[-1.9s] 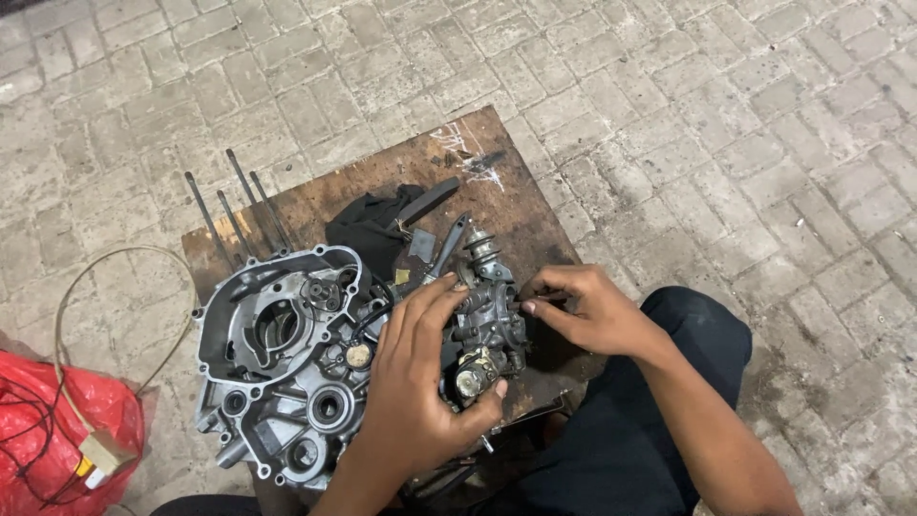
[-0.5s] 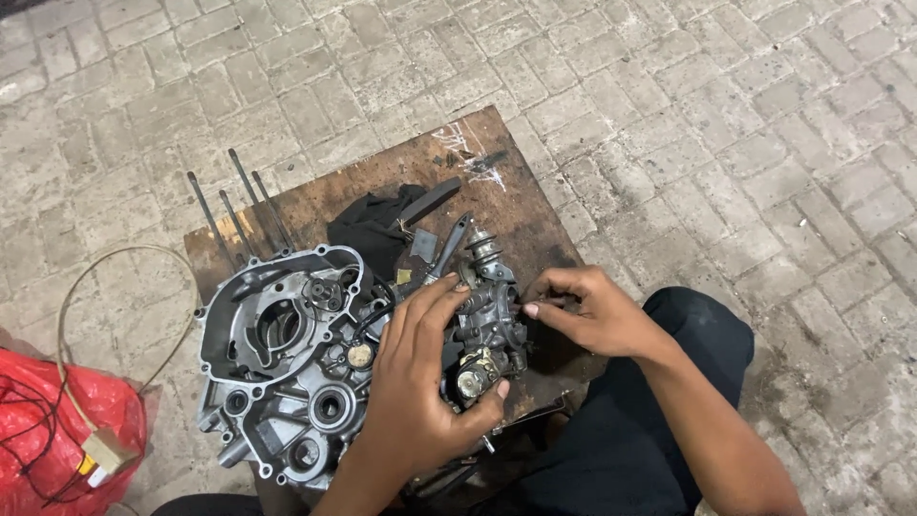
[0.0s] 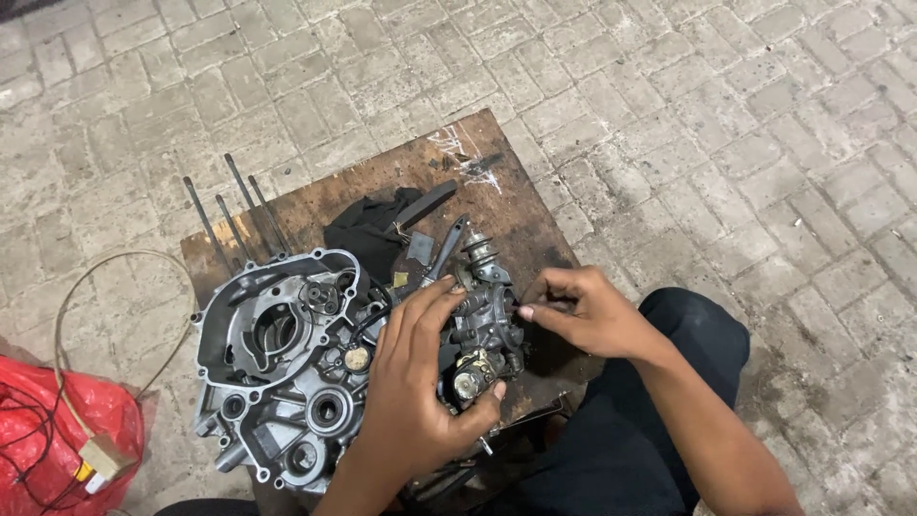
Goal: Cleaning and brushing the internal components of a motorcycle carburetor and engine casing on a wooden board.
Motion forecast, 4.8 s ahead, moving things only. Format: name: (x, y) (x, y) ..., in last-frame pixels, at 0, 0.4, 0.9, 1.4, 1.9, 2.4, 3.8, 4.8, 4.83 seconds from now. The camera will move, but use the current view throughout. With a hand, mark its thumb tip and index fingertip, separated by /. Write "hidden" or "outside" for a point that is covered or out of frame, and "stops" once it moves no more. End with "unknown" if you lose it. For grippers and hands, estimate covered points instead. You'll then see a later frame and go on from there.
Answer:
left hand: (498, 389)/(465, 294) (500, 387)/(465, 293) (498, 386)/(461, 294) (499, 385)/(464, 293) (500, 387)/(465, 294) (497, 387)/(463, 295) (522, 411)/(460, 269) (530, 406)/(486, 278) (532, 407)/(487, 279)
right hand: (527, 313)/(539, 320) (524, 306)/(523, 308) (520, 312)/(528, 319) (523, 309)/(521, 310) (529, 303)/(524, 304) (530, 311)/(542, 321) (535, 304)/(529, 291) (523, 304)/(517, 297) (523, 301)/(517, 294)

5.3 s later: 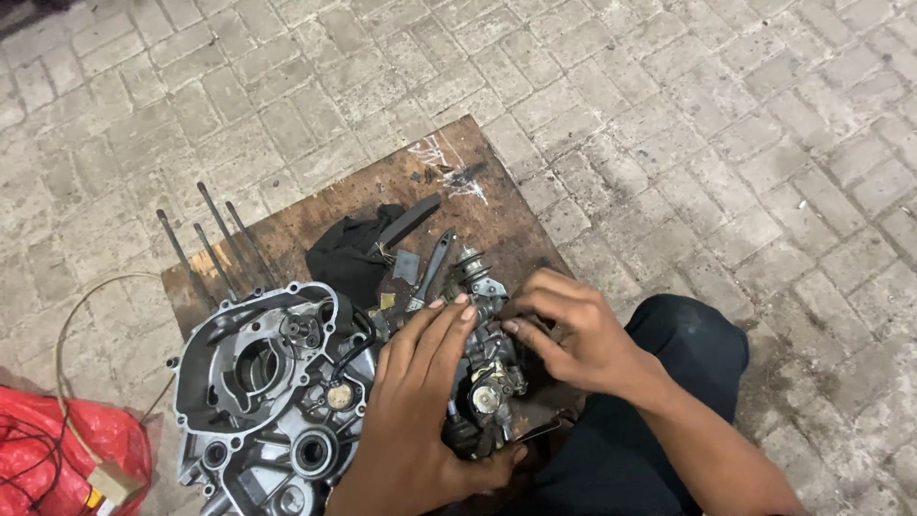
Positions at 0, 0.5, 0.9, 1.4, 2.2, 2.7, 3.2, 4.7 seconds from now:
metal carburetor: (486, 351) (486, 349) (498, 340) (507, 316) (542, 315) (514, 335) (515, 309) (494, 316)
left hand: (524, 451)/(474, 314) (525, 443)/(473, 304) (534, 411)/(482, 289) (526, 361)/(475, 265) (574, 324)/(497, 250) (469, 446)/(471, 320) (488, 343)/(474, 283) (480, 305)/(465, 275)
right hand: (513, 327)/(511, 321) (519, 318)/(519, 303) (515, 313)/(516, 300) (554, 278)/(540, 279) (583, 317)/(585, 321) (507, 434)/(556, 335) (515, 382)/(590, 279) (535, 293)/(537, 290)

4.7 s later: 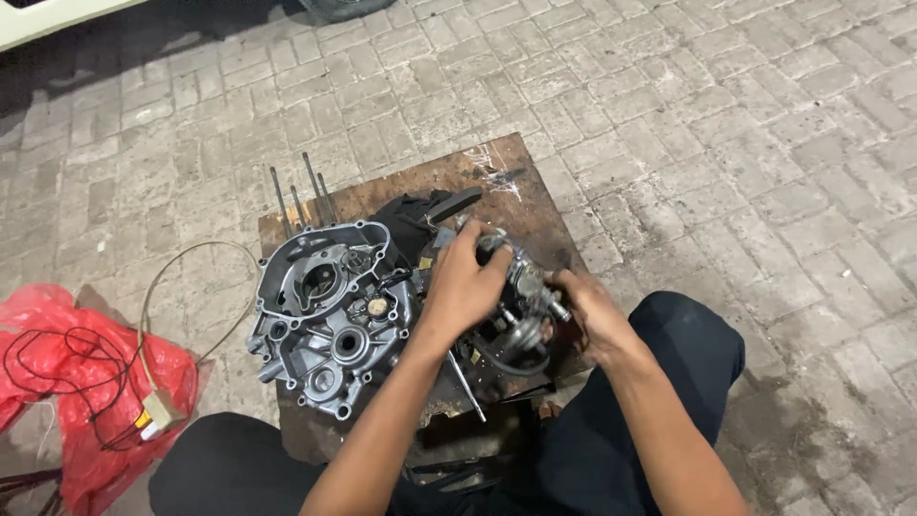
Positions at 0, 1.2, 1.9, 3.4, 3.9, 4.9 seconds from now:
metal carburetor: (516, 290) (517, 282) (490, 267) stops
thin silver metal rod tool: (466, 384) (466, 384) (466, 384) (466, 384) (466, 384) (374, 389)
left hand: (509, 249)/(501, 236) (504, 357)/(502, 307) (304, 290)/(299, 295) (276, 280)/(287, 288) (285, 286)/(295, 300) (379, 365)/(380, 312)
right hand: (555, 280)/(557, 284) (554, 279)/(571, 264) (434, 374)/(455, 364) (479, 302)/(483, 297) (489, 315)/(487, 312) (431, 360)/(414, 333)

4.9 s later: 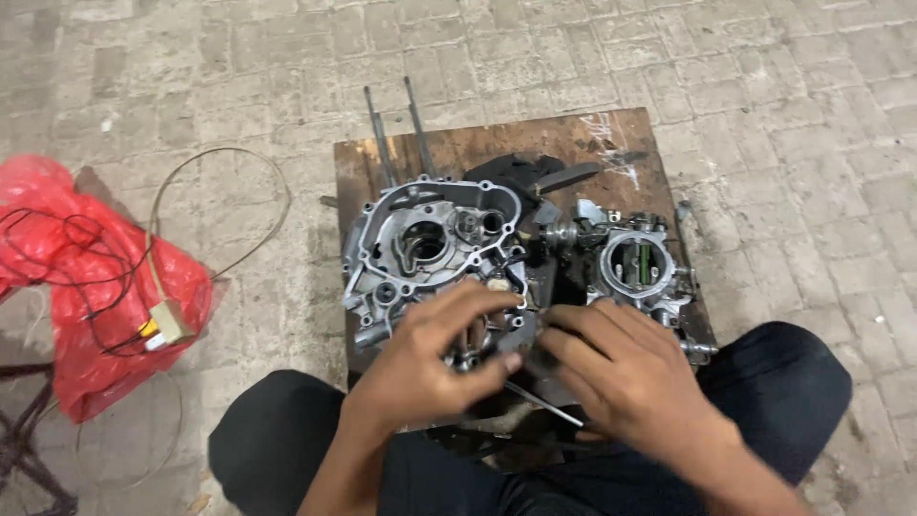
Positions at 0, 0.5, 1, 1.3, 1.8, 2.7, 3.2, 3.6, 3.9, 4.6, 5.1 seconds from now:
black-handled paintbrush: (513, 333) (483, 324) (472, 312) (481, 318) (602, 319) (509, 288) (487, 280) (515, 265) (528, 278) (499, 257) (523, 247)
thin silver metal rod tool: (545, 404) (578, 408) (540, 371) (550, 368) stops
left hand: (513, 364)/(518, 303) (503, 337)/(507, 310) (486, 325)/(485, 295) (488, 333)/(487, 301) (504, 336)/(510, 290) (434, 255)/(423, 244) (431, 257)/(425, 245) (430, 260)/(424, 248) (434, 264)/(428, 252) stops
right hand: (557, 363)/(547, 332) (528, 385)/(539, 375) (540, 401)/(545, 389) (555, 395)/(591, 328) (634, 324)/(625, 306) (500, 299)/(498, 300) (486, 284)/(493, 299) (510, 277)/(528, 303) (521, 281)/(529, 301) (483, 258)/(515, 270) (481, 249)/(501, 265)

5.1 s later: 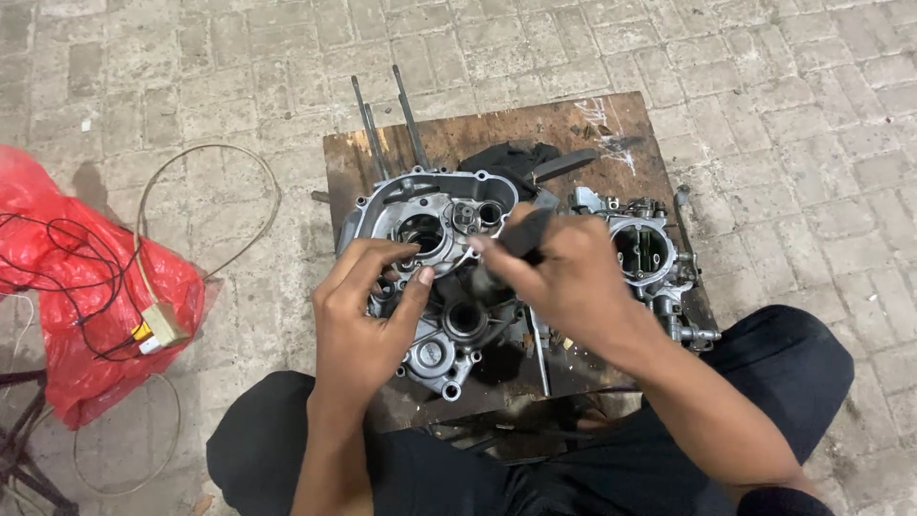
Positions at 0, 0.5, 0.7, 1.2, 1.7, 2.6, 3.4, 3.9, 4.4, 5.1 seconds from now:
black-handled paintbrush: (517, 244) (470, 291) (523, 250) (475, 289) (534, 261) (536, 284) (537, 291) (635, 304) (627, 309) (619, 304)
left hand: (427, 264)/(422, 252) (427, 263)/(422, 251) (427, 263)/(422, 250) (428, 265)/(423, 252) (429, 263)/(427, 252) (427, 264)/(425, 253) (432, 262)/(430, 251) (491, 319)/(494, 298) (511, 333)/(494, 306) (512, 345)/(499, 318)
right hand: (474, 247)/(495, 263) (464, 301)/(474, 305) (494, 259)/(509, 275) (465, 299)/(483, 309) (506, 272)/(517, 285) (515, 286)/(507, 289) (523, 294)/(514, 291) (624, 305)/(626, 289) (613, 310)/(615, 297) (598, 310)/(605, 288)

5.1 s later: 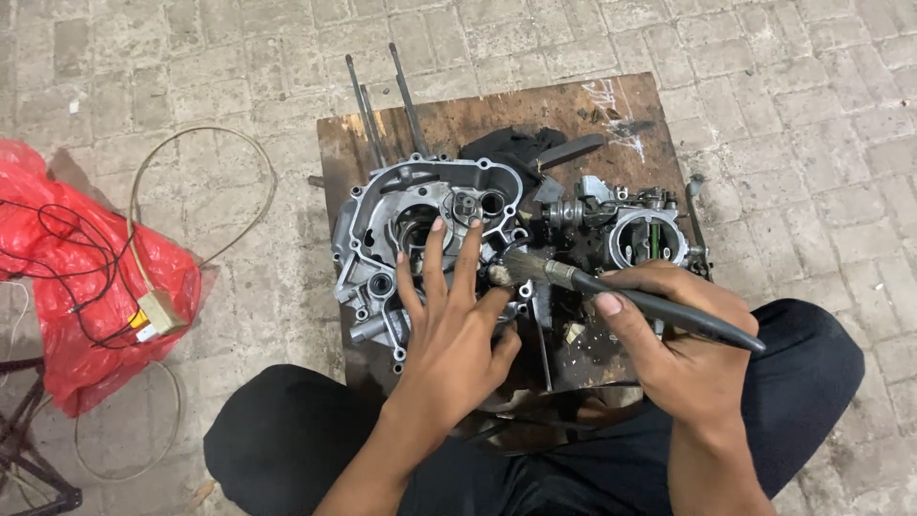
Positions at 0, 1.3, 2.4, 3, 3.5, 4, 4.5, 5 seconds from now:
black-handled paintbrush: (623, 297) (513, 275) (485, 263) (525, 240) (511, 268) (542, 251) (542, 261) (546, 299)
left hand: (511, 336)/(498, 309) (399, 256)/(387, 246) (387, 254)/(385, 250) (395, 257)/(390, 253) (397, 258)/(392, 251) (400, 257)/(394, 250) (406, 259)/(400, 252) (409, 259)/(403, 252)
right hand: (602, 303)/(609, 280) (483, 295)/(488, 293) (482, 270)/(497, 274) (503, 251)/(507, 261) (487, 272)/(503, 278) (512, 258)/(524, 274) (504, 261)/(511, 272) (518, 292)/(508, 289)

